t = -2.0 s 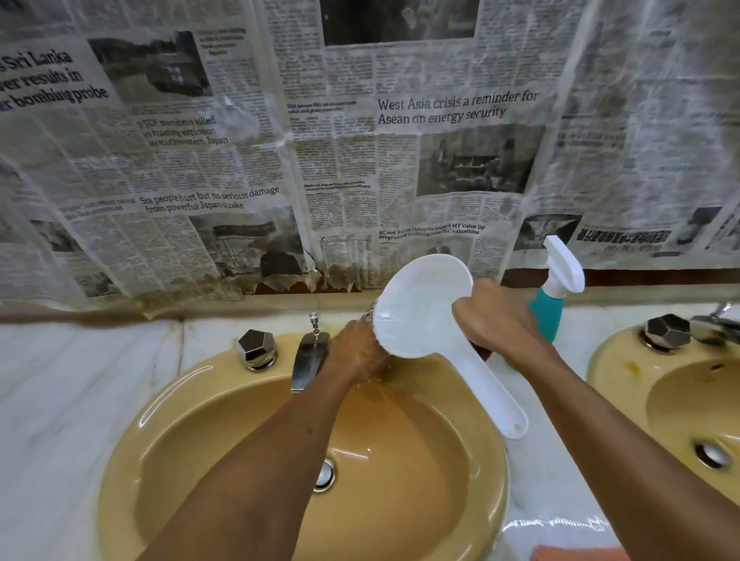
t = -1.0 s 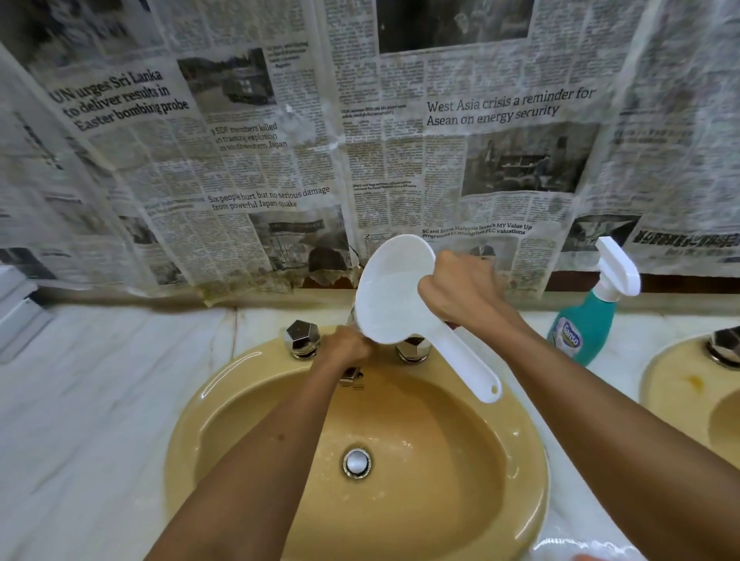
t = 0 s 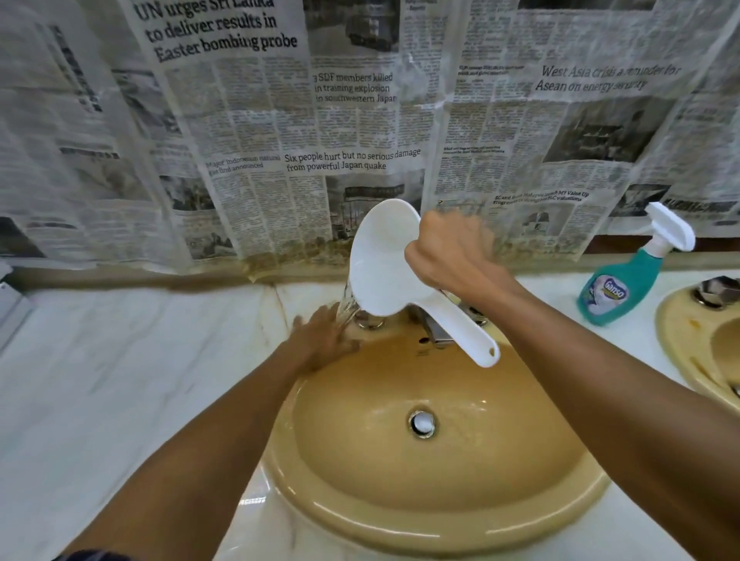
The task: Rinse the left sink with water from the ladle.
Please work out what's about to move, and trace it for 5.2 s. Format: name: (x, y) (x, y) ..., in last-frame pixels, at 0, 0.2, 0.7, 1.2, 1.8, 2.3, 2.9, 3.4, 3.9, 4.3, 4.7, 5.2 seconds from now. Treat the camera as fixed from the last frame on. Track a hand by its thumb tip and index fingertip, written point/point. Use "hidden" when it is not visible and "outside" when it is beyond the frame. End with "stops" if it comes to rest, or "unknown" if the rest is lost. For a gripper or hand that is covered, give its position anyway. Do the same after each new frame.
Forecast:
white plastic ladle: (393, 266) (365, 285) (324, 389) (452, 513) (664, 433) (627, 309) (469, 389) (445, 387) (447, 389) stops
left hand: (362, 344)/(349, 311) (337, 365)/(335, 324) (305, 410)/(296, 368) (406, 509)/(386, 513) (608, 467)/(592, 416) (567, 349)/(544, 318) (456, 426)/(465, 438) (461, 437)/(467, 451) (467, 450)/(466, 449) (461, 455)/(466, 449) (460, 458)/(463, 451) (464, 460)/(470, 453)
right hand: (428, 247)/(434, 251) (398, 264)/(405, 267) (355, 354)/(359, 326) (493, 473)/(472, 401) (715, 416)/(704, 364) (678, 309)/(691, 276) (499, 404)/(487, 405) (486, 322)/(510, 313) (474, 312)/(472, 303) (471, 307)/(482, 302) (471, 305)/(496, 312) (479, 307)/(494, 313)

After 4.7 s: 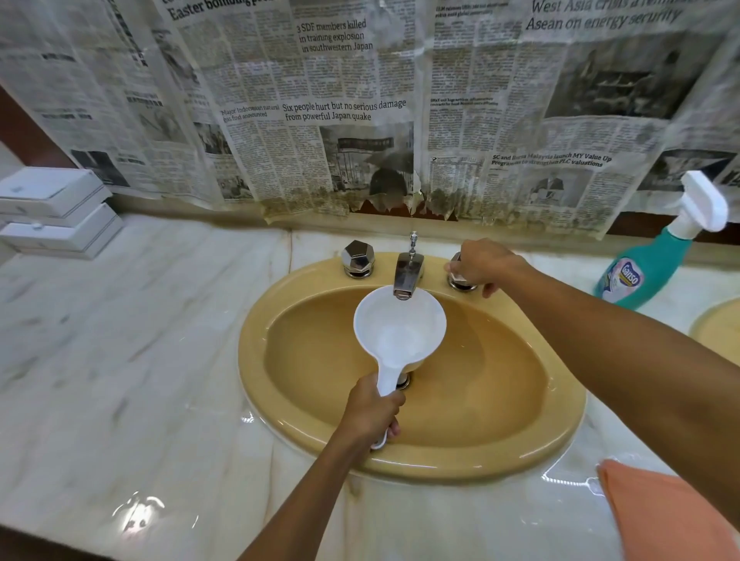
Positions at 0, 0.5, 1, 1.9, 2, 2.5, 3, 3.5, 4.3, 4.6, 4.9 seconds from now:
white plastic ladle: (399, 337) (399, 337) (399, 336) (398, 336) (398, 335) (398, 335) (399, 336) (397, 335) (280, 283) (293, 242) (338, 221)
left hand: (394, 398)/(396, 391) (395, 399)/(398, 393) (393, 398)/(397, 394) (399, 378)/(399, 388) (399, 378)/(399, 387) (399, 377)/(399, 388) (399, 377)/(400, 386) (399, 378)/(401, 382) (276, 328)/(278, 333) (283, 283)/(284, 287) (328, 261)/(327, 263)
right hand: (447, 266)/(472, 276) (456, 268)/(464, 275) (453, 274)/(466, 272) (456, 276)/(464, 270) (456, 276)/(463, 271) (458, 276)/(467, 273) (440, 243)/(472, 265) (449, 272)/(474, 272) (391, 248)/(381, 265) (371, 269)/(365, 269) (403, 257)/(388, 244)

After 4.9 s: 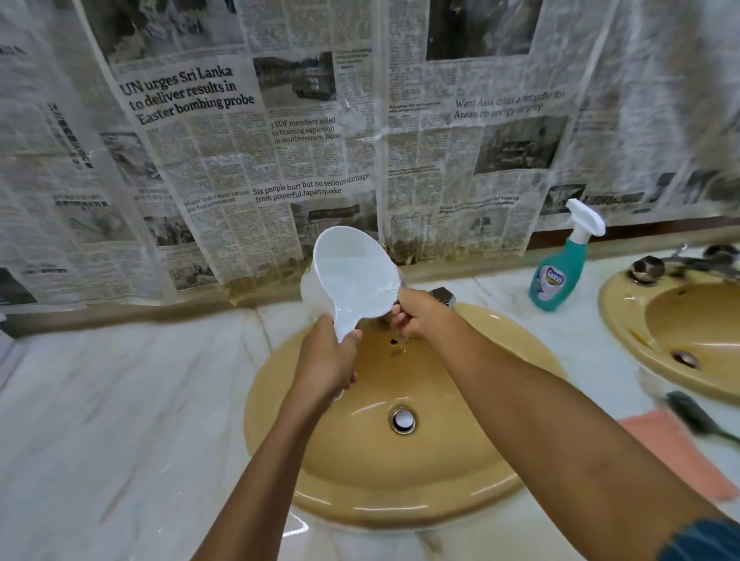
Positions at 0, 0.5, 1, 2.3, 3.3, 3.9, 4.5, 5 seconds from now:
white plastic ladle: (350, 285) (433, 278) (496, 335) (330, 239) (483, 290) (589, 328) (609, 337) (609, 337)
orange cloth: (678, 451) (678, 451) (678, 451) (678, 451) (678, 451) (678, 451) (678, 451) (698, 491)
left hand: (352, 324)/(346, 326) (443, 322)/(432, 313) (515, 400)/(504, 390) (315, 317)/(300, 307) (484, 344)/(475, 339) (631, 372)/(629, 370) (630, 396)/(635, 386) (652, 448)/(620, 422)
right hand: (395, 305)/(380, 296) (455, 309)/(449, 300) (521, 378)/(516, 371) (356, 311)/(342, 307) (533, 328)/(520, 314) (647, 335)/(641, 336) (675, 375)/(671, 381) (670, 442)/(672, 437)

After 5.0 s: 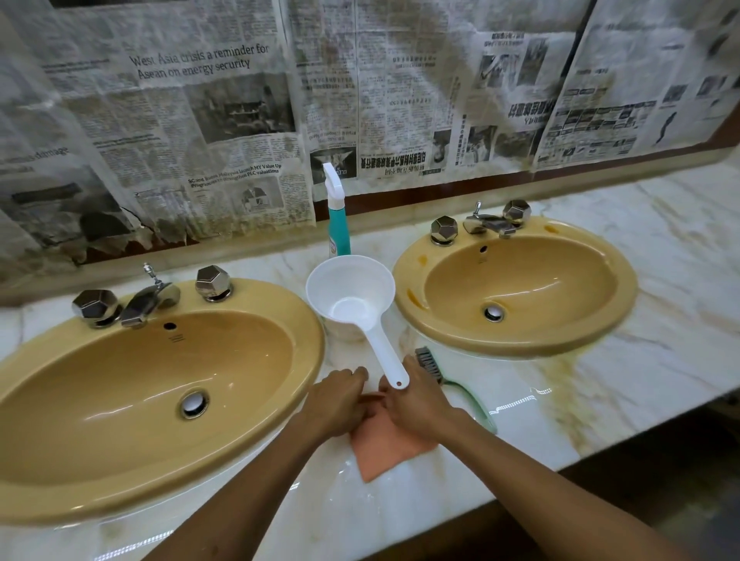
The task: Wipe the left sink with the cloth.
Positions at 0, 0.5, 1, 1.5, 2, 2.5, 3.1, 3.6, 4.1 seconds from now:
orange cloth: (387, 440) (323, 459) (174, 388) (139, 460) (111, 467) (131, 484) (164, 456) (248, 414) outside
left hand: (374, 403)/(360, 382) (314, 432)/(319, 437) (165, 411)/(168, 407) (83, 457)/(94, 466) (39, 444)/(52, 457) (50, 445)/(55, 460) (102, 440)/(111, 447) (27, 453)/(51, 438) outside
right hand: (389, 395)/(390, 391) (338, 428)/(332, 429) (182, 401)/(188, 402) (127, 455)/(187, 459) (98, 463)/(147, 479) (143, 472)/(143, 461) (160, 476)/(159, 460) (256, 433)/(244, 417) outside

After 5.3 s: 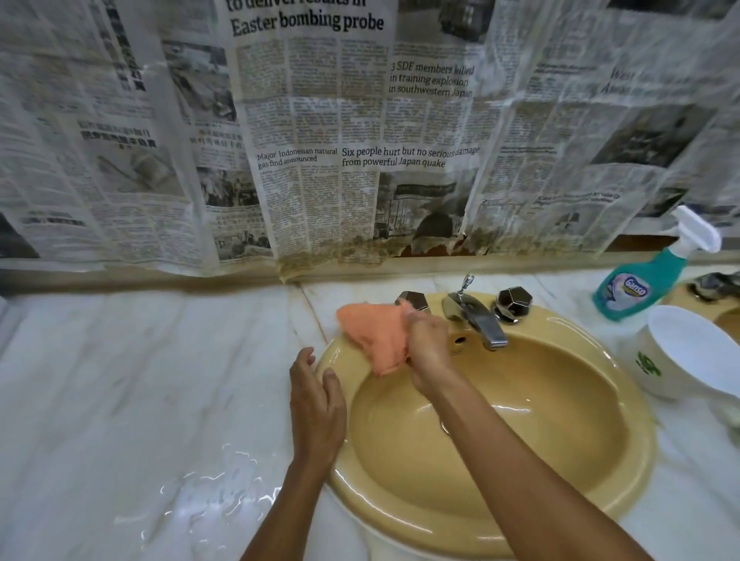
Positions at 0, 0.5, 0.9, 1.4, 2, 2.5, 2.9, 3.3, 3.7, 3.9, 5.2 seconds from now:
orange cloth: (376, 332) (386, 298) (398, 288) (417, 304) (426, 303) (468, 341) (477, 314) (471, 304) (480, 320) (512, 342) (497, 257)
left hand: (326, 370)/(311, 349) (333, 372)/(322, 351) (335, 372)/(323, 351) (335, 376)/(331, 364) (336, 373)/(332, 364) (358, 364)/(338, 352) (402, 349)/(364, 323) (404, 347)/(364, 324) (399, 349)/(362, 324) (398, 349)/(362, 324) (398, 349)/(362, 331)
right hand: (402, 315)/(389, 312) (387, 288)/(396, 293) (399, 282)/(406, 287) (414, 321)/(436, 292) (407, 298)/(432, 289) (482, 330)/(471, 329) (465, 340)/(464, 326) (461, 352)/(448, 326) (469, 324)/(467, 316) (526, 324)/(516, 321) (496, 260)/(501, 279)

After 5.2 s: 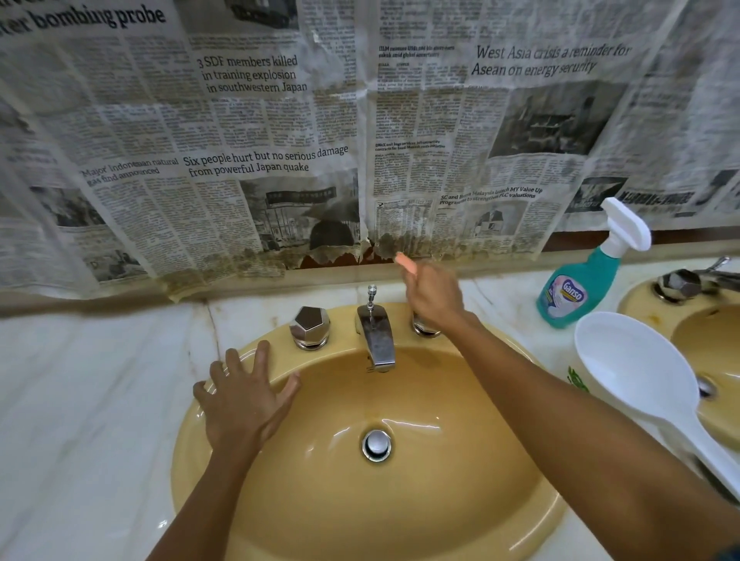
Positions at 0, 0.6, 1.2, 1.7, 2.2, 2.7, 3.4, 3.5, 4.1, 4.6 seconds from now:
orange cloth: (406, 265) (433, 285) (518, 371) (249, 544) (357, 393) (378, 422) (550, 541) outside (671, 559) (655, 519)
left hand: (292, 371)/(260, 350) (292, 371)/(260, 353) (289, 376)/(261, 357) (263, 401)/(250, 363) (223, 431)/(223, 397) (214, 424)/(218, 395) (512, 519)/(549, 551) outside (634, 515)/(614, 487) (632, 491)/(594, 468)
right hand: (404, 268)/(412, 289) (430, 286)/(420, 289) (501, 395)/(511, 370) outside/(249, 539) (362, 424)/(347, 385) (358, 440)/(374, 414) (586, 508)/(523, 512) (653, 545)/(592, 548) outside/(715, 531) outside/(699, 535)

